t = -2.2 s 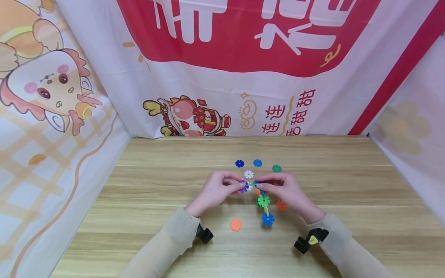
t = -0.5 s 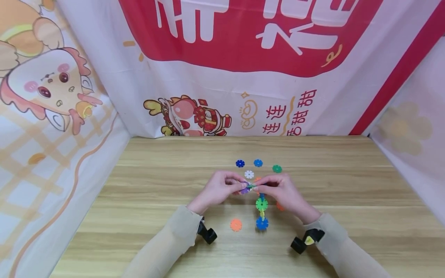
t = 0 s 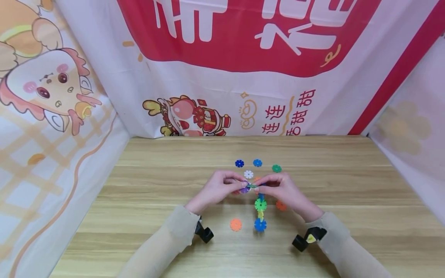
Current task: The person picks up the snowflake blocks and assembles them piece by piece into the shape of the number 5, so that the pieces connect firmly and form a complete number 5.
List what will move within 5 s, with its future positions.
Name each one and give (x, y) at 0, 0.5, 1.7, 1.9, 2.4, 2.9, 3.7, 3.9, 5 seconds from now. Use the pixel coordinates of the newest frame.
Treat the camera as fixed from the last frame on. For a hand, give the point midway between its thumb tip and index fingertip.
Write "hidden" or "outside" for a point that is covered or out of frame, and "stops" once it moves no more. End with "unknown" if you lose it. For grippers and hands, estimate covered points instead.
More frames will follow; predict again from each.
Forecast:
multicolored snowflake block assembly: (260, 204) (266, 201) (267, 202) (267, 202) (267, 203) (266, 204) (266, 205) (265, 205) (266, 211)
orange snowflake block: (236, 225) (236, 225) (237, 216) (238, 206) (237, 187) (238, 186) (241, 187) (241, 187) (243, 192)
left hand: (243, 183) (236, 211) (236, 216) (236, 207) (235, 189) (236, 188) (239, 189) (239, 189) (240, 193)
right hand: (251, 186) (256, 182) (256, 183) (257, 183) (257, 184) (255, 186) (248, 187) (247, 188) (248, 194)

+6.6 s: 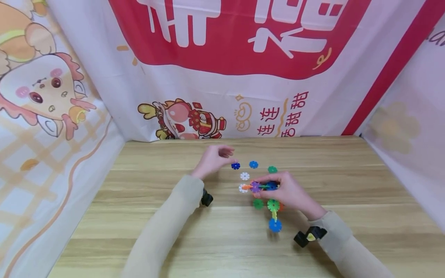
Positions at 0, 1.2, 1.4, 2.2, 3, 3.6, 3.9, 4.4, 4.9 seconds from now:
multicolored snowflake block assembly: (272, 202) (272, 203) (272, 203) (271, 202) (270, 203) (272, 204) (273, 204) (273, 197) (264, 178)
purple snowflake block: (256, 187) (256, 186) (256, 186) (256, 185) (254, 187) (255, 186) (255, 185) (256, 183) (250, 179)
dark blue snowflake block: (236, 165) (237, 163) (235, 168) (237, 188) (238, 188) (240, 190) (241, 191) (241, 189) (236, 188)
left hand: (233, 155) (234, 164) (233, 168) (235, 184) (235, 185) (238, 187) (239, 187) (238, 186) (232, 184)
right hand: (251, 188) (252, 187) (252, 187) (251, 186) (249, 189) (248, 189) (248, 190) (251, 180) (262, 183)

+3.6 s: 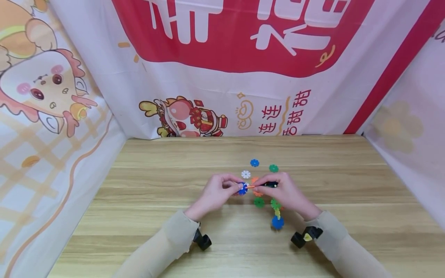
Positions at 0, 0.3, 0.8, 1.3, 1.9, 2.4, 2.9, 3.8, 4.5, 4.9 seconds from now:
multicolored snowflake block assembly: (274, 202) (274, 203) (274, 196) (265, 177) (261, 168) (259, 167) (256, 167) (248, 165) stops
purple snowflake block: (256, 184) (257, 183) (257, 182) (252, 177) (249, 174) (247, 173) (244, 173) (237, 170) stops
orange snowflake block: (251, 187) (252, 187) (251, 185) (245, 182) (246, 181) (244, 180) (242, 179) (236, 176) stops
dark blue snowflake block: (242, 188) (243, 189) (243, 188) (238, 187) (242, 189) (241, 188) (239, 187) (233, 183) stops
white snowflake block: hidden hidden hidden hidden hidden (285, 183) (285, 183) (284, 185) (255, 184) (248, 185)
right hand: (249, 188) (249, 188) (253, 179) (264, 182) (266, 175) (263, 171) (265, 166) (279, 185) (252, 184) (247, 186)

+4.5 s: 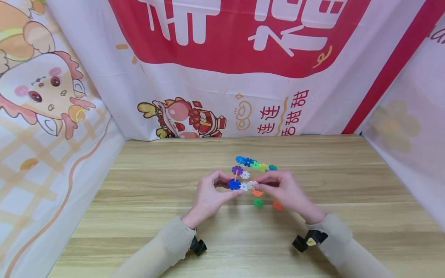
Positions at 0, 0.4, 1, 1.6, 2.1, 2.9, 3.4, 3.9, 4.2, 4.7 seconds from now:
multicolored snowflake block assembly: (248, 166) (248, 166) (249, 166) (245, 166) (243, 166) (238, 164) (238, 164) (239, 164) (239, 165) (240, 168)
white snowflake block: (253, 185) (247, 185) (246, 185) (246, 184) (245, 186) (241, 182) (242, 183) (243, 184) stops
orange snowflake block: (277, 205) (277, 205) (277, 205) (277, 205) (277, 205) (278, 204) (263, 185) (254, 184) (254, 186) (253, 187)
right hand: (250, 185) (245, 186) (244, 186) (246, 185) (245, 187) (272, 202) (260, 183) (251, 180) stops

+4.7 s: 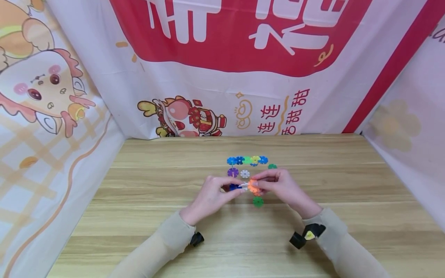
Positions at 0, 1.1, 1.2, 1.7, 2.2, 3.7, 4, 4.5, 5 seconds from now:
multicolored snowflake block assembly: (241, 168) (243, 166) (243, 165) (240, 164) (239, 167) (234, 187) stops
orange snowflake block: hidden (234, 175) (234, 174) (232, 174) hidden (237, 197) (237, 196) (236, 198) hidden
dark blue snowflake block: (234, 187) (232, 186) (232, 185) (231, 184) (237, 185) (245, 195) (245, 195) (242, 198) (241, 200)
orange snowflake block: (253, 186) (251, 187) (252, 184) (251, 182) (253, 181) (245, 179) (244, 177) (245, 179) (246, 182)
yellow-green snowflake block: (272, 186) (272, 186) (272, 186) (272, 186) (272, 186) (272, 186) (270, 185) (270, 186) (259, 179)
right hand: (249, 181) (248, 180) (248, 179) (250, 180) (252, 177) (261, 173) (269, 182) (267, 185) (256, 179)

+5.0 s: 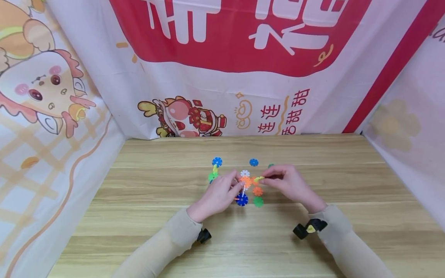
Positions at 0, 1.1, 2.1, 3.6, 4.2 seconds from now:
yellow-green snowflake block: (259, 179) (253, 185) (251, 182) stops

